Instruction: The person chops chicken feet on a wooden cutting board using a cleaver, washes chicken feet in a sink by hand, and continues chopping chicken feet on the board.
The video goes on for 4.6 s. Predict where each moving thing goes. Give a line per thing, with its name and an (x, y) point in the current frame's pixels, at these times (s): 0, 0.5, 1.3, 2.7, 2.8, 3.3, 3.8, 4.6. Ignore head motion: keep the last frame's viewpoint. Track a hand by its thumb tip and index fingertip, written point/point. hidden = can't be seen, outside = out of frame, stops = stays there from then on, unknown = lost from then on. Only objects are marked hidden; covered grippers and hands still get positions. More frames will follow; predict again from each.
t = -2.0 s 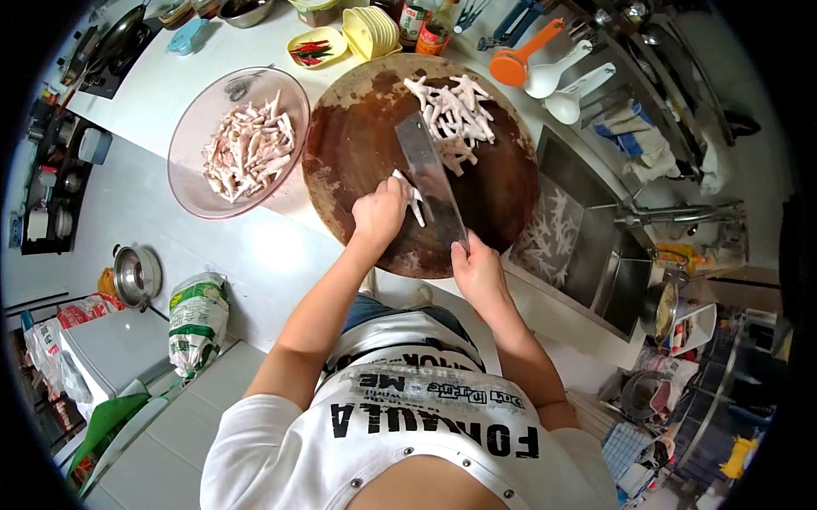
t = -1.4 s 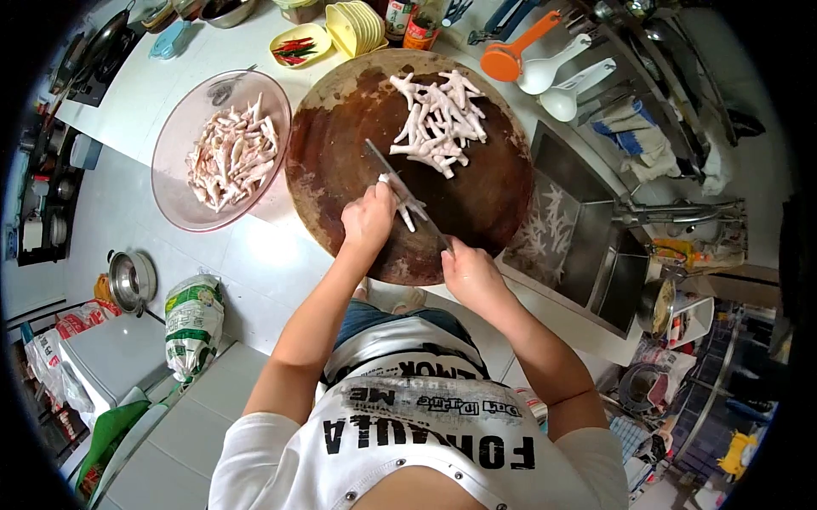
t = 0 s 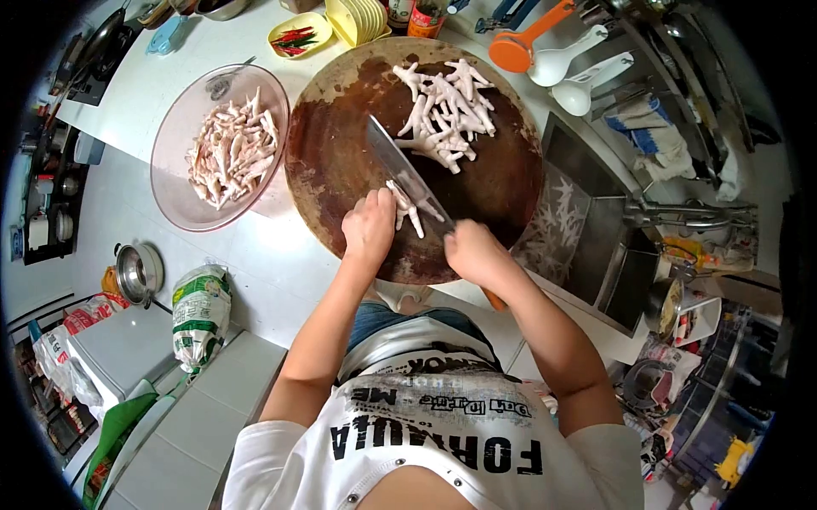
steel cleaver with wooden handle: (419, 186) (457, 238) (395, 208) (392, 192) (407, 188) (406, 168) (391, 197) (510, 210)
raw chicken foot: (406, 207) (387, 212) (373, 206) (379, 202) (381, 198) (373, 202) (362, 210) (412, 208)
left hand: (389, 203)/(384, 206) (371, 203)/(364, 204) (371, 208)/(364, 211) (378, 198)/(368, 200) (378, 200)/(369, 204) (323, 195)/(311, 205) (372, 202)/(370, 195) (401, 216)/(422, 182)
right hand: (450, 240)/(457, 246) (492, 295)/(498, 296) (424, 265)/(429, 268) (414, 252)/(421, 261) (422, 248)/(427, 255) (419, 249)/(428, 254) (415, 250)/(424, 257) (510, 270)/(510, 294)

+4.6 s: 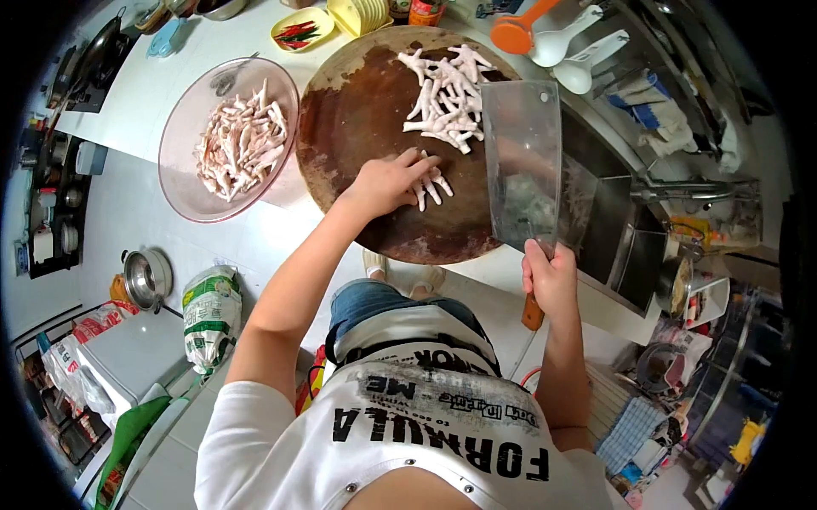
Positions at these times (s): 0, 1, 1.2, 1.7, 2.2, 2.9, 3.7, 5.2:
steel cleaver with wooden handle: (523, 181) (519, 170) (534, 180) (493, 187) (456, 192) (418, 139) (424, 138) (424, 199)
raw chicken foot: hidden (437, 125) (437, 133) (422, 177) (419, 174) (416, 169) (437, 165) (405, 197)
left hand: (416, 195)/(434, 160) (399, 130)/(402, 117) (412, 132)/(416, 123) (410, 173)/(394, 175) (418, 179)/(410, 184) (416, 179)/(409, 182) (434, 173)/(424, 177) (397, 190)/(395, 185)
right hand: (528, 240)/(529, 265) (521, 210)/(518, 227) (536, 223)/(533, 239) (505, 241)/(505, 253) (482, 243)/(486, 250) (448, 191)/(460, 203) (456, 203)/(458, 204) (441, 263)/(441, 256)

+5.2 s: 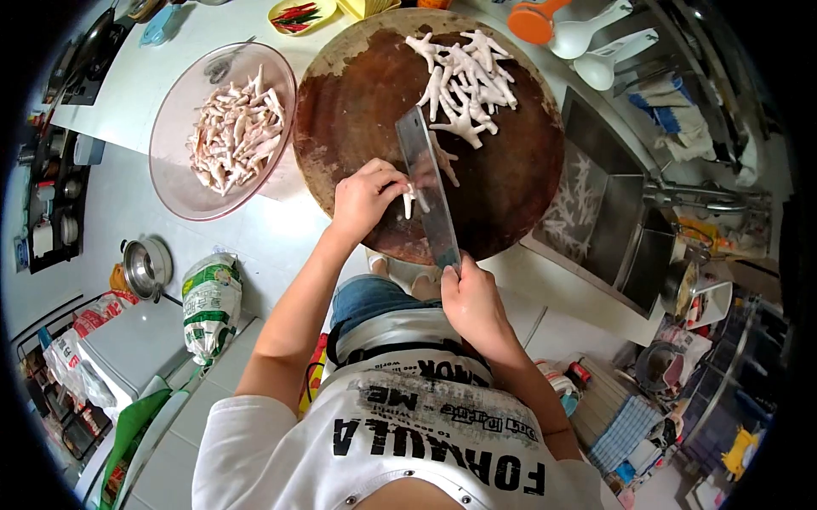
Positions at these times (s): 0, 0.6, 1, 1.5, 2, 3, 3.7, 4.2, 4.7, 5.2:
steel cleaver with wooden handle: (431, 199) (424, 173) (401, 148) (405, 169) (431, 158) (481, 196) (569, 209) (578, 218) (540, 216) (504, 211)
raw chicken foot: (411, 196) (409, 185) (406, 180) (411, 174) (411, 189) (391, 171) (361, 112) (354, 94) stops
raw chicken foot: (462, 129) (462, 129) (462, 129) (462, 129) (462, 129) (462, 129) (462, 129) (451, 156) (479, 192) (471, 188)
left hand: (402, 187)/(400, 181) (401, 177)/(398, 174) (398, 175)/(396, 169) (448, 134)/(436, 90) (409, 181)/(400, 163) (385, 174)/(386, 163) (358, 117)/(386, 95) (457, 177)/(451, 146) (476, 192)/(461, 186) (471, 192)/(459, 194)
right hand: (449, 269)/(448, 260) (442, 240)/(442, 239) (423, 209)/(429, 216) (414, 202)/(420, 206) (445, 217)/(451, 229) (497, 256)/(500, 275) (561, 264)/(555, 282) (570, 273)/(563, 285) (549, 274)/(546, 286) (528, 269)/(532, 272)

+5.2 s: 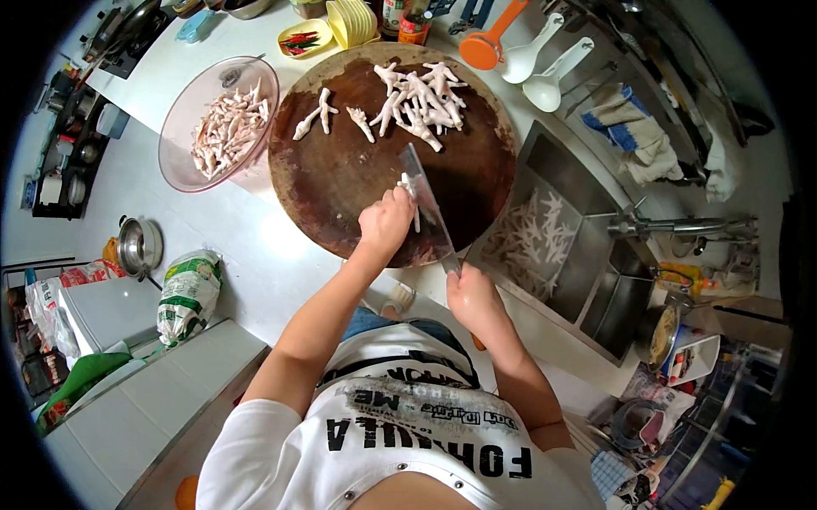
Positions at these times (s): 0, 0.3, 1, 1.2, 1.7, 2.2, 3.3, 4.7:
steel cleaver with wooden handle: (430, 214) (427, 208) (407, 174) (403, 172) (403, 218) (391, 214) (359, 192) (502, 208)
raw chicken foot: (410, 198) (414, 197) (413, 196) (407, 193) (370, 212) (369, 216) (361, 207) (394, 201)
left hand: (408, 201)/(397, 201) (408, 202)/(398, 200) (406, 201)/(397, 204) (399, 201)/(391, 203) (365, 213)/(354, 219) (363, 220)/(351, 220) (360, 210)/(352, 211) (387, 205)/(405, 176)
right hand: (449, 271)/(457, 278) (449, 261)/(455, 267) (434, 225)/(442, 236) (433, 235)/(440, 242) (442, 268)/(450, 273) (413, 276)/(418, 277) (383, 244)/(392, 248) (497, 270)/(493, 296)

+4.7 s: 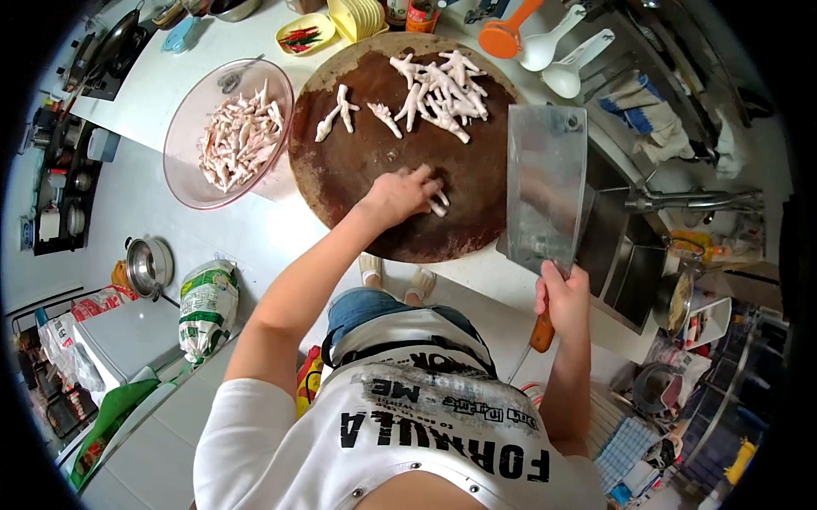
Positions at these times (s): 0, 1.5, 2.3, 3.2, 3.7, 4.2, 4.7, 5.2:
steel cleaver with wooden handle: (546, 201) (488, 227) (469, 206) (477, 183) (460, 195) (462, 191) (473, 219) (450, 161)
raw chicken foot: hidden (456, 214) (456, 214) (455, 208) (451, 209) (474, 208) (474, 208) (454, 194)
left hand: (424, 202)/(440, 171) (454, 212)/(441, 208) (455, 216)/(440, 218) (453, 208)/(442, 209) (443, 206)/(431, 214) (421, 168)/(414, 165) (519, 168)/(508, 131) (450, 200)/(437, 191)
right hand: (546, 261)/(544, 286) (501, 284)/(500, 290) (484, 264)/(484, 265) (489, 241)/(492, 254) (482, 259)/(483, 264) (482, 255)/(484, 260) (481, 254)/(481, 259) (464, 207)/(468, 219)

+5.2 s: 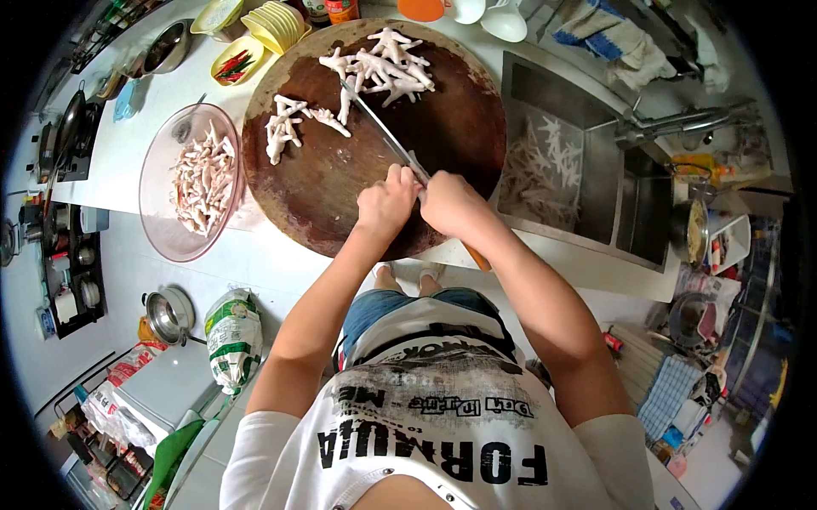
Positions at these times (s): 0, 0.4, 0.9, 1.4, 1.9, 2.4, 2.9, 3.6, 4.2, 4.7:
steel cleaver with wooden handle: (398, 148) (459, 193) (427, 212) (397, 176) (422, 190) (407, 176) (392, 162) (492, 193) (400, 192) (501, 152)
raw chicken foot: (417, 178) (414, 194) (413, 197) (411, 191) (405, 191) (394, 186) (384, 180) (369, 184) hidden hidden
left hand: (416, 186)/(400, 180) (401, 196)/(389, 192) (397, 198)/(389, 196) (392, 192)/(388, 191) (443, 140)/(431, 85) (492, 132)/(474, 51) (373, 185)/(365, 171) (378, 190)/(368, 164) (381, 158)/(377, 130) (362, 110)/(345, 97)
right hand: (426, 193)/(435, 203) (492, 253)/(502, 265) (462, 268)/(470, 272) (436, 231)/(445, 237) (433, 223)/(449, 230) (429, 216)/(437, 224) (432, 221)/(439, 231) (511, 246)/(517, 268) (417, 228)/(424, 242) (511, 197)/(506, 212)

